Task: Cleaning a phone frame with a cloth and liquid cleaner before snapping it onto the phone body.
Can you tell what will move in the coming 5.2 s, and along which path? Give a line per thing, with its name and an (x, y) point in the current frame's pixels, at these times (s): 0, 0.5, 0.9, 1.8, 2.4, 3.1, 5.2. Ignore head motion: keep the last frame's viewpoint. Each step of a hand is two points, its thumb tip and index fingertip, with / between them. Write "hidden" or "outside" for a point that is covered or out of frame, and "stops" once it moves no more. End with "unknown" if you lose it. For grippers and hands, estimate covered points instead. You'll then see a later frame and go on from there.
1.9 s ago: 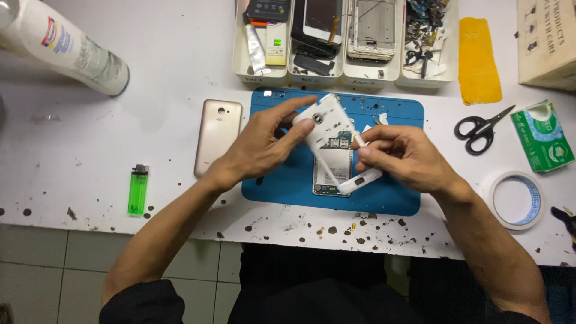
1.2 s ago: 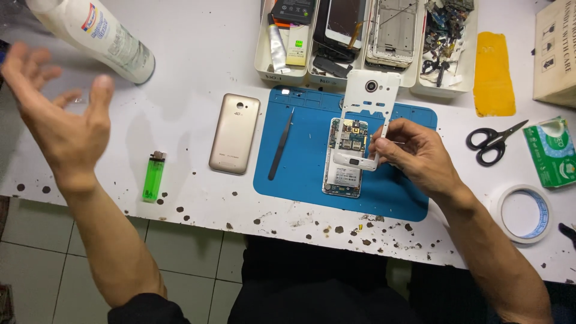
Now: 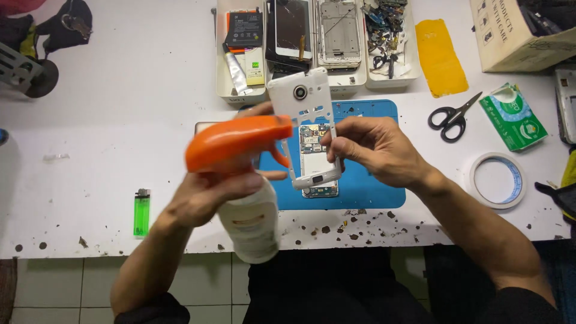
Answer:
white plastic phone frame: (306, 128) (305, 117) (314, 125) (301, 121) (301, 122) (303, 122) (262, 187)
white spray bottle with orange trigger: (245, 193) (295, 175) (373, 195) (409, 246) (413, 247) (422, 249) hidden
left hand: (253, 179)/(265, 115) (320, 178)/(320, 128) (322, 201)/(323, 120) (318, 183)/(311, 115) (319, 181)/(310, 113) (321, 179)/(314, 113) (272, 232)/(268, 173)
right hand: (334, 144)/(320, 142) (289, 214)/(342, 123) (356, 223)/(380, 133) (411, 245)/(350, 170) (416, 236)/(356, 169) (423, 238)/(357, 176) unknown

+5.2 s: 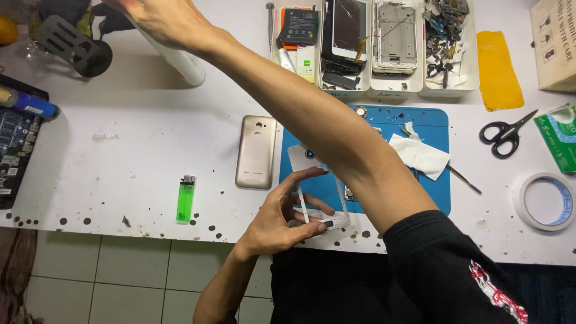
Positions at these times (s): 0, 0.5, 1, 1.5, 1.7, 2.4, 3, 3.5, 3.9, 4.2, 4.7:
white plastic phone frame: (318, 183) (316, 181) (313, 168) (345, 134) (359, 129) (365, 132) (363, 132) (364, 130) (362, 130) (361, 129) (357, 131)
white cleaning tissue: (419, 156) (419, 156) (416, 153) (412, 151) (425, 142) (381, 161) (384, 153) stops
left hand: (327, 229)/(324, 169) (327, 221)/(321, 166) (323, 206)/(302, 137) (350, 177)/(338, 98) (362, 172)/(350, 93) (368, 170)/(357, 98) (364, 172)/(354, 95) (364, 168)/(354, 92) (363, 168)/(352, 93) (362, 166)/(353, 93) (357, 165)/(346, 94)

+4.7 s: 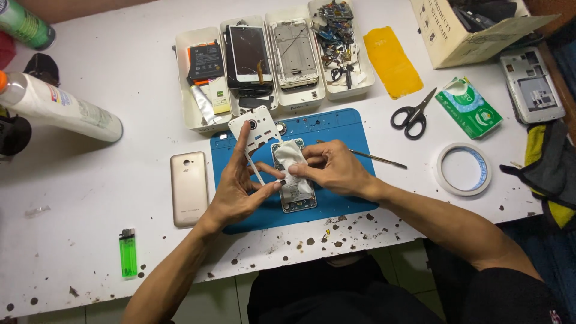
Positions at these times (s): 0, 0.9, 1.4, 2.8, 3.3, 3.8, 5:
white cleaning tissue: (292, 165) (294, 171) (299, 165) (301, 186) (301, 186) (303, 182) (310, 165)
left hand: (277, 182)/(245, 122) (279, 190)/(251, 123) (277, 188)/(249, 119) (283, 191)/(255, 126) (284, 190)/(256, 128) (285, 190)/(255, 128) (278, 188)/(244, 124)
right hand: (292, 168)/(297, 172) (292, 175)/(292, 173) (301, 169)/(296, 166) (297, 195)/(294, 177) (296, 192)/(294, 178) (295, 184)/(295, 178) (311, 166)/(298, 151)

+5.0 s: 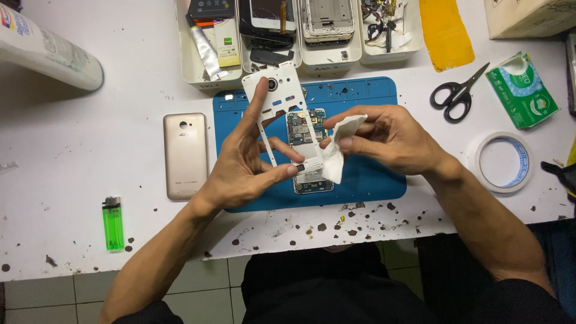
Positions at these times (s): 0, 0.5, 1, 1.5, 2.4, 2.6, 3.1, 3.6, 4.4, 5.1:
white plastic phone frame: (283, 121) (291, 128) (280, 118) (282, 120) (290, 128) stops
white cleaning tissue: (337, 144) (331, 158) (331, 145) (326, 151) (325, 161) (328, 169) (322, 167) (320, 162) (322, 167) (333, 162)
left hand: (298, 170)/(263, 84) (304, 175)/(277, 91) (295, 166)/(260, 81) (302, 165)/(263, 86) (307, 176)/(278, 93) (307, 176)/(280, 92) (308, 177)/(285, 96) (307, 174)/(278, 89) stops
right hand: (340, 146)/(324, 125) (318, 169)/(315, 147) (337, 146)/(327, 141) (322, 160)/(324, 139) (319, 169)/(322, 157) (325, 175)/(321, 148) (316, 177)/(316, 153) (317, 168)/(315, 150) (316, 172)/(312, 147) (323, 180)/(316, 132)

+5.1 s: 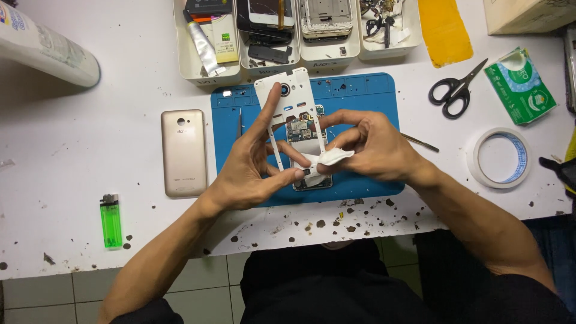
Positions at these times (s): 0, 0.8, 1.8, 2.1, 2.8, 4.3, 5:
white plastic phone frame: (292, 124) (296, 127) (279, 115) (274, 110) (289, 122) (296, 139) (300, 107)
white cleaning tissue: (331, 158) (326, 158) (339, 126) (321, 138) (319, 152) (380, 77) (305, 139)
left hand: (305, 171)/(276, 86) (306, 175)/(282, 91) (297, 164)/(260, 78) (294, 158)/(251, 73) (303, 170)/(272, 84) (274, 128)/(268, 112) (283, 133)/(260, 118)
right hand: (322, 176)/(314, 128) (317, 171)/(315, 136) (339, 119)/(335, 111) (361, 104)/(319, 123) (320, 170)/(326, 131) (387, 63)/(375, 68) (304, 142)/(313, 115)

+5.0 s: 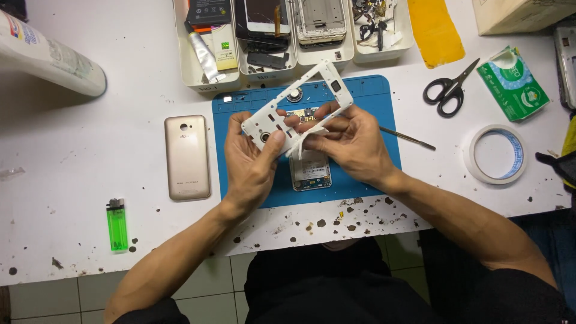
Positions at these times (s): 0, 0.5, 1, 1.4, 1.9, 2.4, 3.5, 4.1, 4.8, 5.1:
white plastic phone frame: (298, 109) (307, 111) (303, 113) (303, 118) (291, 133) (311, 158) (303, 163) stops
white cleaning tissue: (304, 140) (318, 134) (322, 132) (339, 117) (370, 86) (308, 141) (332, 149) (333, 149) (337, 150) (327, 150)
left hand: (283, 134)/(261, 121) (301, 145)/(275, 112) (299, 146)/(275, 117) (296, 144)/(275, 120) (277, 132)/(271, 113) (298, 147)/(297, 133) (289, 151)/(290, 136) stops
right hand: (303, 143)/(312, 117) (315, 132)/(324, 92) (315, 124)/(329, 85) (333, 109)/(349, 69) (369, 105)/(378, 64) (315, 146)/(304, 137) (332, 152)/(326, 144) (325, 157)/(324, 146) (325, 159)/(325, 148) (318, 157)/(319, 146)

